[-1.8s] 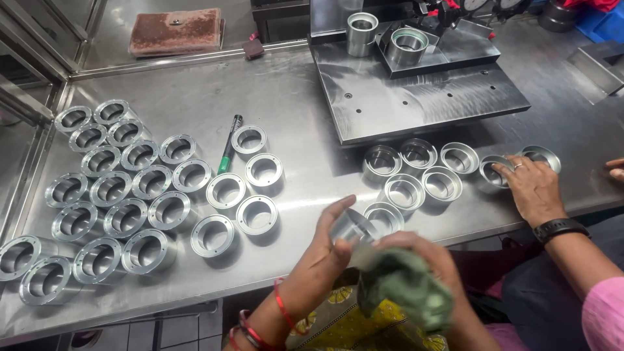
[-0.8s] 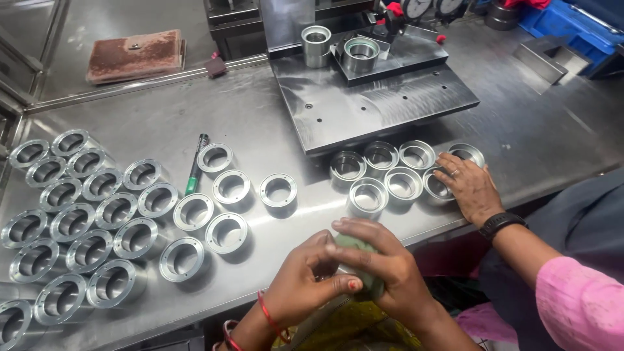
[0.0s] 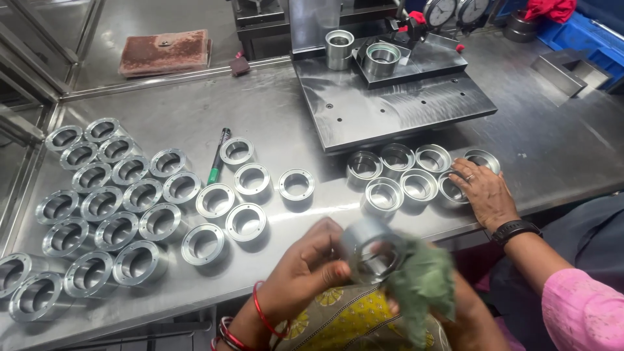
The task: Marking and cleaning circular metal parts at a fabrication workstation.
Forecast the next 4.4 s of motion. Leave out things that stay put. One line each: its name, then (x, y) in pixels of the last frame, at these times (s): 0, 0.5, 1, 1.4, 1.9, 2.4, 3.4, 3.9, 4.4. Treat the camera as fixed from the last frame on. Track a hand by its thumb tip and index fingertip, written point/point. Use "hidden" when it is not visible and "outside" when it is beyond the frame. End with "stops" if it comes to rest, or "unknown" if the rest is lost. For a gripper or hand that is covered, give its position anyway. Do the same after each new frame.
green cloth: (422, 285) (384, 276) (389, 241) (394, 242) (383, 262) (381, 274) (385, 246) (384, 249) (371, 263)
round metal part: (372, 252) (338, 237) (299, 193) (285, 178) stops
round metal part: (364, 167) (364, 167) (364, 167) (340, 181) (370, 250) (366, 256) (292, 214) (282, 210) (282, 210)
round metal part: (383, 196) (383, 196) (383, 196) (383, 196) (383, 196) (383, 196) (383, 196) (360, 233) (354, 266)
left hand: (347, 268)/(359, 257) (349, 240)/(343, 205) (306, 217)/(316, 186) (337, 206)/(338, 198) (362, 283)/(358, 268) (365, 286)/(353, 280) (314, 238)/(323, 205) (359, 255)/(355, 241) (380, 295)/(367, 275)
right hand: (417, 274)/(386, 253) (377, 266)/(371, 241) (390, 240)/(389, 208) (392, 245)/(387, 208) (354, 256)/(345, 226) (364, 256)/(348, 242) (389, 251)/(389, 216) (379, 256)/(372, 226) (359, 279)/(346, 250)

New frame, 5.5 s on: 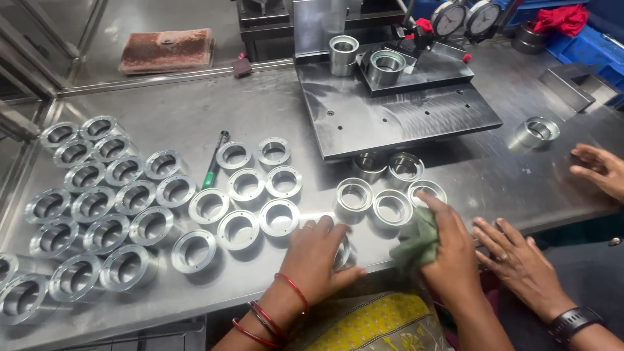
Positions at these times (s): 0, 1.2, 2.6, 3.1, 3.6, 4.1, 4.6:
green cloth: (415, 242) (398, 279) (413, 249) (405, 247) (381, 272) (425, 302) (422, 238)
round metal part: (338, 252) (297, 249) stops
round metal part: (354, 197) (380, 273) (349, 213) (327, 184) stops
round metal part: (392, 209) (392, 209) (392, 209) (387, 243) (367, 285) (394, 257) (365, 232)
left hand: (359, 271)/(346, 233) (383, 299)/(379, 281) (349, 226)/(367, 194) (385, 261)/(387, 248) (394, 312)/(384, 286) (363, 264)/(380, 239) (393, 256)/(372, 197)
right hand: (407, 241)/(413, 200) (365, 281)/(359, 247) (419, 259)/(419, 210) (413, 261)/(404, 234) (378, 286)/(358, 262) (416, 287)/(408, 250) (414, 246)/(410, 212)

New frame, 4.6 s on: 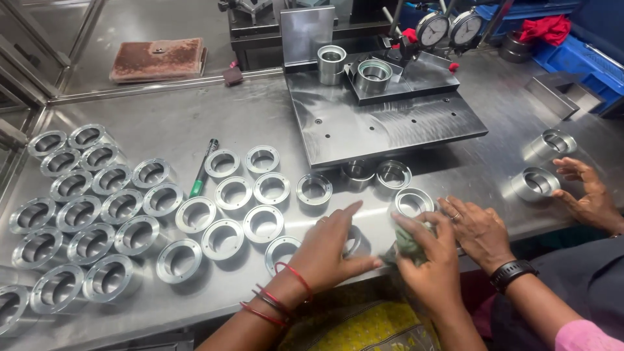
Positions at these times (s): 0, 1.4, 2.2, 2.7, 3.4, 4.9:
green cloth: (407, 246) (399, 249) (385, 309) (392, 289) (420, 238) (403, 296)
round metal part: (348, 241) (301, 197) stops
round metal part: (358, 172) (361, 228) (368, 275) (371, 249) (312, 228) (312, 228)
round metal part: (413, 205) (413, 205) (413, 205) (413, 205) (403, 207) (384, 247)
left hand: (376, 265)/(357, 205) (365, 242)/(358, 238) (362, 314)/(359, 296) (346, 257)/(359, 218) (369, 222)/(393, 202) (346, 251)/(366, 227)
right hand: (399, 254)/(394, 220) (440, 215)/(432, 195) (434, 217)/(424, 208) (380, 291)/(385, 260) (421, 243)/(422, 209) (397, 286)/(405, 248)

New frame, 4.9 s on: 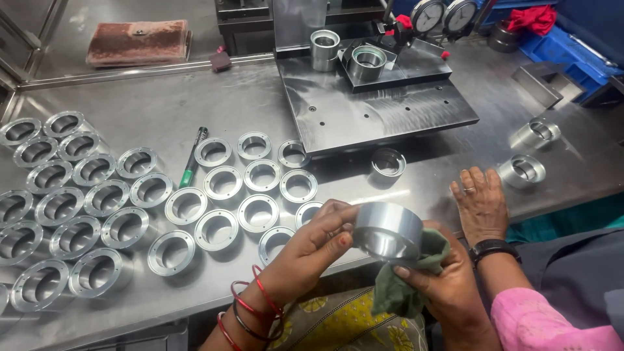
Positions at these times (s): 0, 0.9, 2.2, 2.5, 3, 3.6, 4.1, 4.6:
green cloth: (405, 281) (403, 218) (413, 302) (393, 273) (401, 241) (352, 201) (316, 170) (300, 172)
black marker with green end: (196, 152) (196, 152) (196, 152) (196, 152) (196, 152) (196, 152) (196, 152) (185, 141)
round metal part: (310, 215) (310, 215) (310, 215) (310, 215) (310, 215) (310, 215) (261, 217) (234, 229)
round metal part: (387, 233) (333, 180) (333, 180) (333, 180) (333, 180) (333, 180) (303, 202) (290, 207)
round metal part: (388, 164) (390, 162) (390, 244) (371, 231) (368, 221) (339, 233) (300, 248) (270, 251)
left hand: (351, 237)/(369, 213) (371, 181)/(380, 167) (356, 255)/(372, 246) (354, 236)/(368, 202) (376, 247)/(373, 207) (353, 248)/(343, 214) (317, 273)/(315, 224) (172, 168)/(172, 169)
right hand: (398, 272)/(406, 234) (413, 231)/(408, 195) (409, 279)/(398, 231) (384, 277)/(394, 244) (402, 249)/(398, 219) (358, 215)/(345, 174) (326, 184)/(311, 158) (318, 183)/(298, 164)

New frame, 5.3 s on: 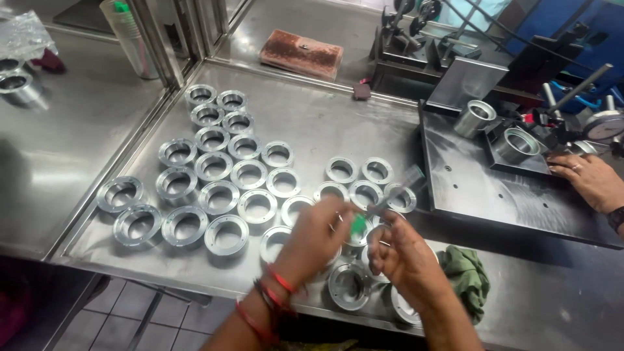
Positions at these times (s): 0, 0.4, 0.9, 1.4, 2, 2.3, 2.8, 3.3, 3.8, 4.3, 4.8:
black marker with green end: (392, 195) (404, 200) (328, 204) (335, 222) (355, 228) (355, 238) (387, 198) (384, 191) (365, 178) (363, 161) (377, 158)
green marker cap: (357, 226) (336, 282) (309, 293) (322, 313) (326, 321) (335, 325) (328, 291) stops
left hand: (348, 214)/(353, 209) (333, 275)/(334, 301) (315, 294)/(300, 313) (329, 321)/(313, 324) (334, 334)/(320, 329) (342, 342)/(326, 330) (337, 300)/(326, 291) (336, 298)/(323, 293) stops
right hand: (394, 229)/(376, 216) (378, 214)/(369, 218) (312, 222)/(325, 215) (316, 244)/(315, 231) (331, 252)/(333, 240) (334, 260)/(338, 252) (365, 217)/(370, 211) (363, 208)/(369, 201) (353, 193)/(363, 187) (351, 173)/(358, 166) (360, 172)/(365, 169)

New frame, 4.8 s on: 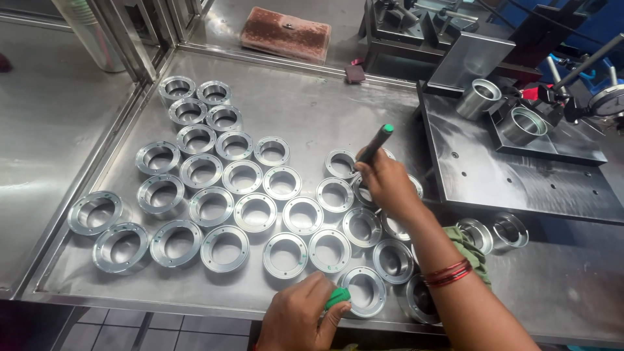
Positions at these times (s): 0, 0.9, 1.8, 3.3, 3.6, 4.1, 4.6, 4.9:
black marker with green end: (374, 146) (387, 151) (414, 129) (426, 187) (430, 216) (421, 229) (405, 273) (388, 302)
green marker cap: (337, 296) (336, 295) (334, 296) (335, 296) (335, 294) (335, 297) (326, 283) (327, 284)
left hand: (350, 304)/(330, 299) (349, 303)/(330, 298) (347, 302)/(331, 297) (346, 301)/(328, 299) (345, 300)/(331, 298) (347, 302)/(330, 299) (327, 288)/(321, 275) (329, 291)/(323, 276)
right hand: (359, 164)/(364, 160) (376, 165)/(383, 157) (395, 145)/(405, 140) (408, 202)/(415, 195) (409, 233)/(408, 229) (406, 245)/(410, 231) (387, 299)/(385, 288) (381, 319)/(375, 299)

